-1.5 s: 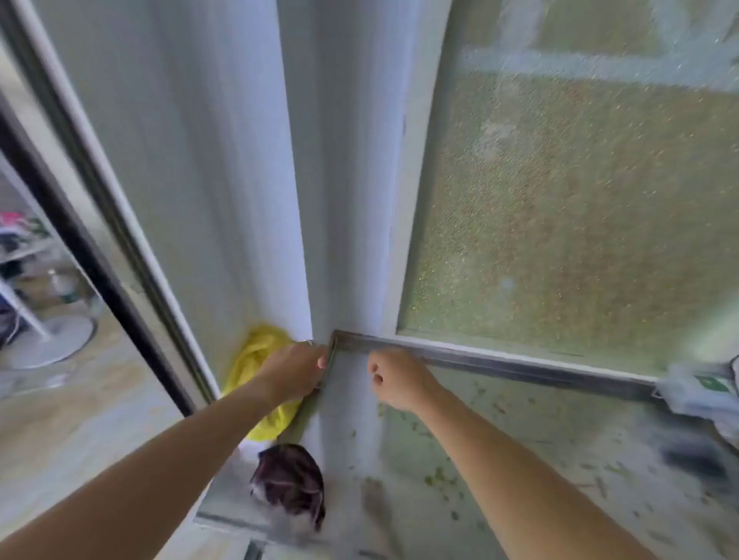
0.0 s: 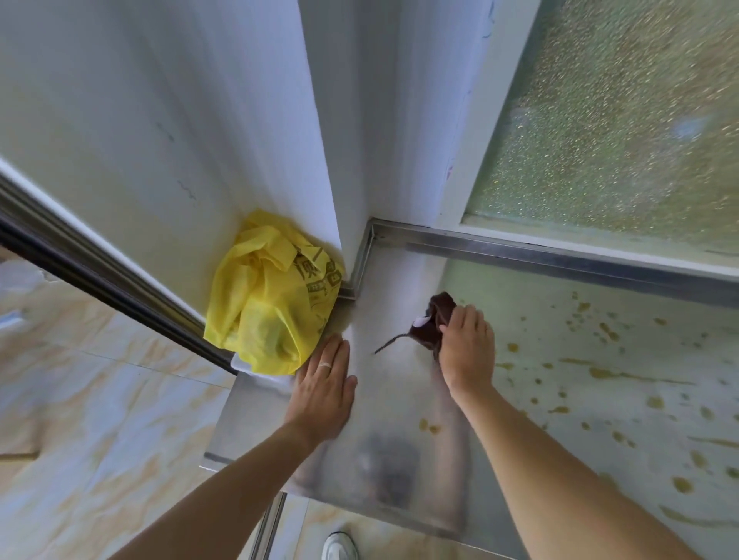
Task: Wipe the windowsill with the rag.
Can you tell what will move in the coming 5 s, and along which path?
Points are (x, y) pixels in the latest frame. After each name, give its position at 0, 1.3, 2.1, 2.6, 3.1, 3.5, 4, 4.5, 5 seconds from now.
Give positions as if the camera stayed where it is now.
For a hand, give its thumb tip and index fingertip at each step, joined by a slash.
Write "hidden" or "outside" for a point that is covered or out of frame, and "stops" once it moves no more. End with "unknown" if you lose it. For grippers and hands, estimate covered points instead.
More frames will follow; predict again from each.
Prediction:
dark brown rag: (436, 326) (452, 307) (496, 270) (481, 347) (546, 327) (476, 417) (566, 352) (548, 453) (599, 344)
left hand: (349, 375)/(342, 345) (407, 328)/(406, 299) (413, 311)/(404, 292) (411, 363)/(407, 344) (415, 371)/(407, 345) (423, 405)/(414, 378) (461, 409)/(453, 381) (493, 399)/(486, 386) (543, 364)/(532, 340)
right hand: (443, 339)/(460, 325) (443, 323)/(443, 302) (478, 292)/(476, 271) (473, 361)/(471, 337) (536, 339)/(537, 321) (464, 442)/(465, 405) (553, 367)/(550, 342) (543, 491)/(529, 452) (589, 364)/(580, 337)

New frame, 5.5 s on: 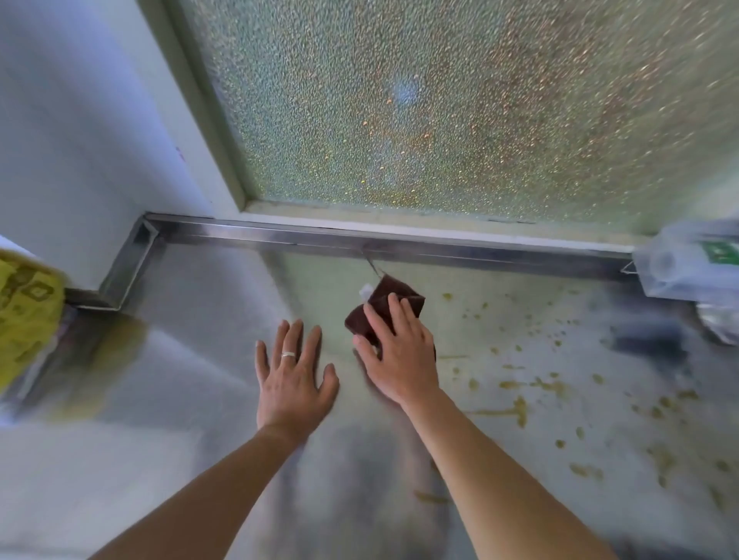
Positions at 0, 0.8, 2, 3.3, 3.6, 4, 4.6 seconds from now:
dark brown rag: (386, 309) (377, 269) (437, 285) (460, 273) (529, 305) (511, 413) (511, 285)
left hand: (328, 363)/(315, 328) (344, 350)/(337, 317) (369, 395)/(368, 353) (408, 355)/(397, 326) (407, 355)/(397, 328) (444, 401)/(432, 355) (446, 400)/(433, 352)
right hand: (360, 337)/(369, 307) (371, 287)/(365, 266) (431, 306)/(429, 285) (452, 289)/(453, 265) (525, 325)/(524, 303) (505, 448)/(503, 411) (504, 304)/(503, 282)

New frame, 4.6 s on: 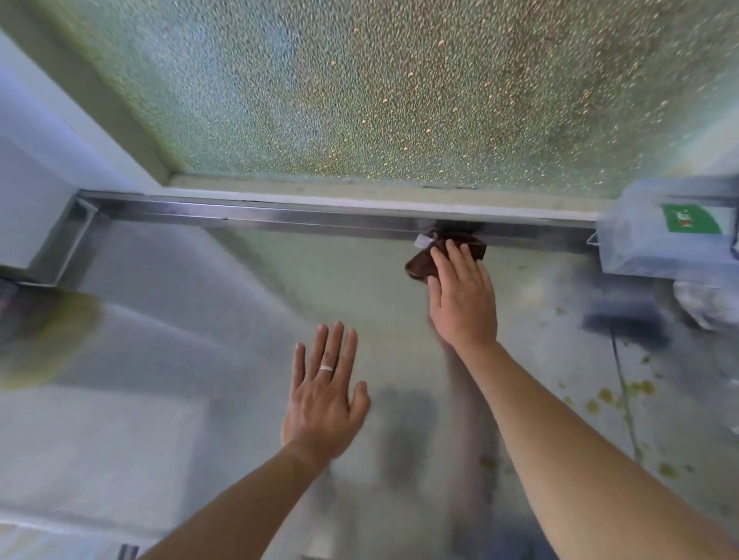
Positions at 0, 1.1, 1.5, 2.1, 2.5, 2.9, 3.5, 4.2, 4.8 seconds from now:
dark brown rag: (447, 260) (527, 321) (497, 281) (580, 288) (521, 406) (588, 342) (650, 392) (692, 440) (580, 457)
left hand: (357, 383)/(347, 332) (431, 352)/(419, 308) (434, 330)/(426, 287) (436, 326)/(426, 281) (448, 354)/(443, 310) (492, 382)/(478, 336) (511, 399)/(506, 348) (533, 421)/(540, 371) (531, 421)/(541, 374)
right hand: (437, 281)/(441, 256) (517, 350)/(523, 318) (484, 305)/(488, 280) (570, 316)/(576, 292) (499, 437)/(505, 398) (572, 368)/(582, 339) (631, 419)/(642, 391) (665, 456)/(686, 431) (568, 486)/(569, 447)

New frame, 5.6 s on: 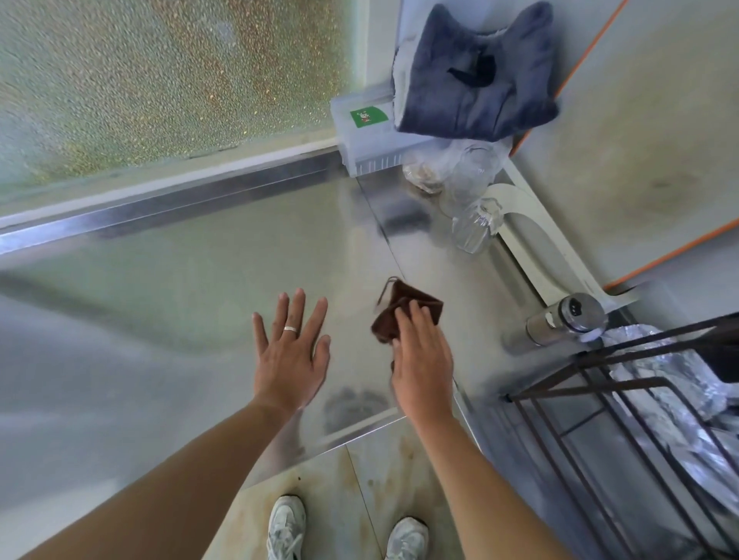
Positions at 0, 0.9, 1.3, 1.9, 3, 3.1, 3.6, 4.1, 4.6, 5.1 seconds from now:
dark brown rag: (408, 313) (411, 287) (393, 205) (355, 247) (231, 211) (232, 215) (279, 212) (156, 229) (155, 243) (0, 277)
left hand: (321, 337)/(319, 303) (325, 291)/(325, 258) (327, 284)/(326, 246) (316, 279)/(323, 251) (201, 259)/(190, 222) (201, 260)/(189, 222) (173, 278)/(167, 246) (136, 282)/(126, 251) outside outside
right hand: (401, 341)/(405, 313) (399, 315)/(406, 288) (383, 226)/(390, 205) (350, 275)/(346, 248) (228, 234)/(221, 211) (239, 237)/(226, 216) (266, 233)/(280, 215) (151, 252)/(149, 228) (146, 269)/(151, 243) (9, 294)/outside

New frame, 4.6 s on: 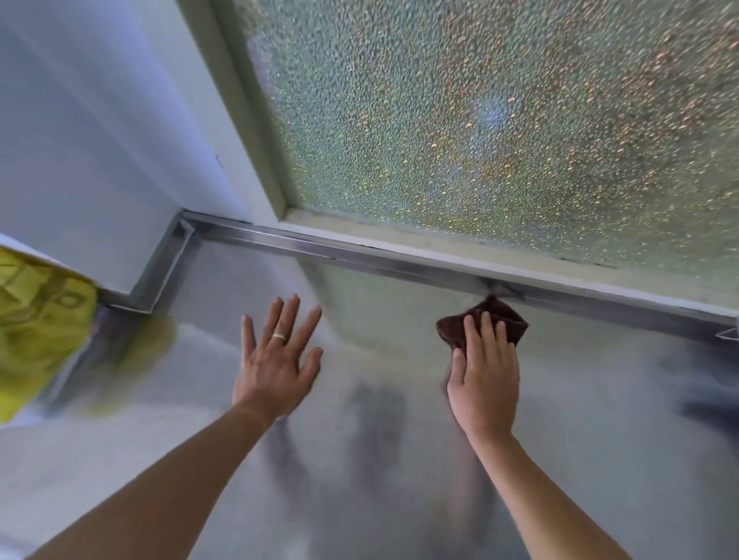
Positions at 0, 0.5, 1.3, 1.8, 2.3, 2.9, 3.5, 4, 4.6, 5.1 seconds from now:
dark brown rag: (483, 328) (344, 289) (393, 289) (291, 269) (240, 279) (249, 265) (198, 250) (200, 319) (296, 381) (330, 360)
left hand: (316, 346)/(314, 306) (305, 342)/(306, 307) (255, 336)/(250, 297) (256, 334)/(246, 294) (244, 334)/(235, 313) (194, 345)/(189, 305) (194, 343)/(188, 301) (148, 399)/(140, 359) (180, 417)/(180, 369) (256, 413)/(251, 366)
right hand: (465, 351)/(473, 322) (344, 309)/(336, 288) (387, 309)/(393, 283) (299, 284)/(291, 260) (252, 290)/(236, 276) (251, 288)/(248, 259) (201, 273)/(189, 252) (197, 343)/(192, 315) (304, 407)/(292, 374) (322, 387)/(325, 354)

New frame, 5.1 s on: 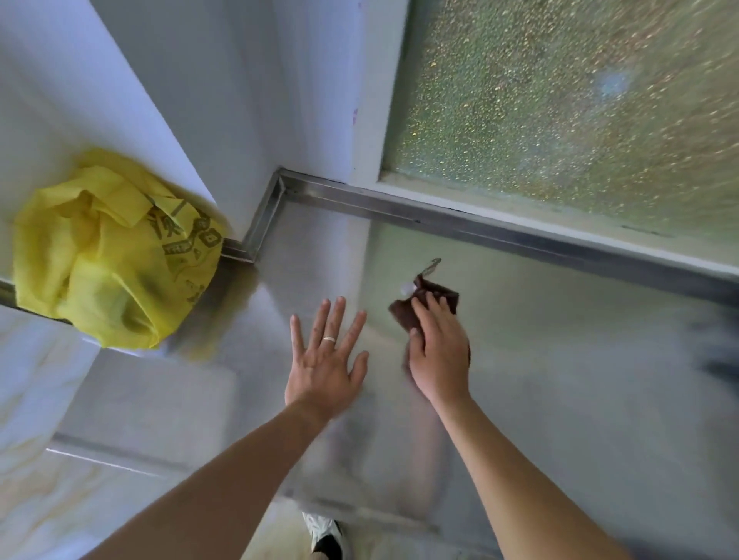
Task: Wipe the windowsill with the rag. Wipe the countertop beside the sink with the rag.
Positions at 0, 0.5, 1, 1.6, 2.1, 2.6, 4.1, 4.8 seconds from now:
dark brown rag: (425, 308) outside outside hidden hidden hidden outside hidden
left hand: (365, 351)/(359, 310) (402, 475)/(403, 453) outside outside unknown
right hand: (419, 332)/(419, 304) outside/(522, 557) outside unknown

